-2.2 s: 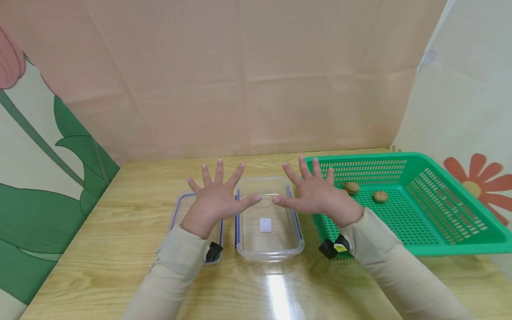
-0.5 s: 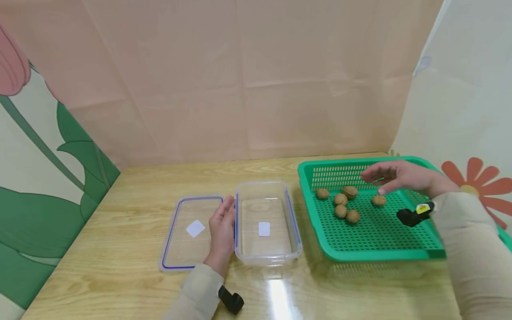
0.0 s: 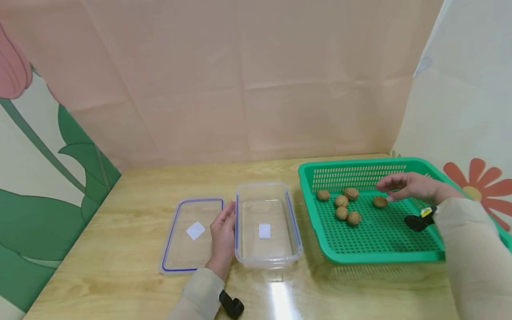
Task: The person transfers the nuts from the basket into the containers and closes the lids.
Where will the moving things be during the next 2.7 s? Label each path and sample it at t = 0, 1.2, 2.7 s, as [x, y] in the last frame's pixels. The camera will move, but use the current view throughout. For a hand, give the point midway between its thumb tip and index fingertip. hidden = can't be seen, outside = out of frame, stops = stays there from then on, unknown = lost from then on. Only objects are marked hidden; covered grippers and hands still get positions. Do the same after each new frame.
brown walnut: [380, 203] [380, 202] [338, 185]
right hand: [392, 194] [386, 204] [348, 186]

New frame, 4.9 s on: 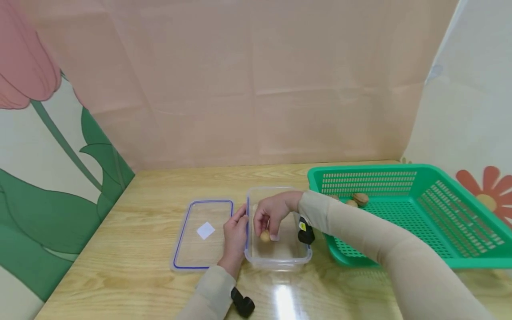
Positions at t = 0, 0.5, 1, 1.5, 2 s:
right hand: [276, 238] [274, 241] [273, 242] [274, 230] [284, 208]

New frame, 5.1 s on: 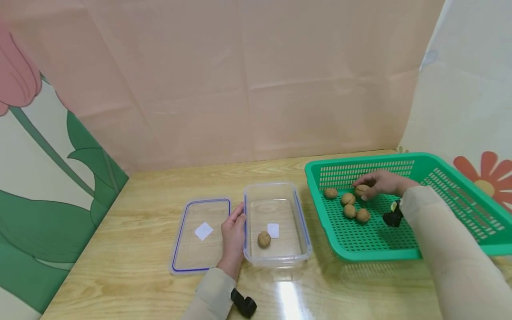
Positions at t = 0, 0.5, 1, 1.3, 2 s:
large brown walnut: [362, 190] [362, 182] [355, 176] [348, 173] [325, 170]
right hand: [367, 192] [368, 184] [361, 175] [354, 174] [333, 171]

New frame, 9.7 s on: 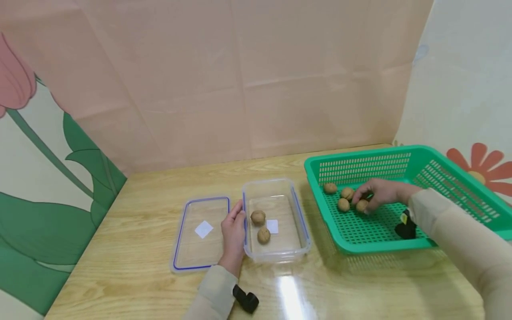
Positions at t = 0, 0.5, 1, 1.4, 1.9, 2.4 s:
brown walnut: [362, 206] [364, 193] [361, 182] [354, 172] [344, 165] [332, 164]
right hand: [370, 209] [369, 195] [368, 182] [360, 172] [353, 164] [339, 163]

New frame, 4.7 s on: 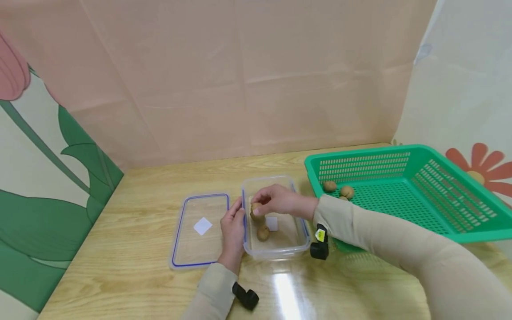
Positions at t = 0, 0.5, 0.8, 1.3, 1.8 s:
brown walnut: [257, 209] [252, 216] [251, 218] [252, 225] [253, 221]
right hand: [262, 209] [259, 218] [259, 221] [260, 227] [260, 206]

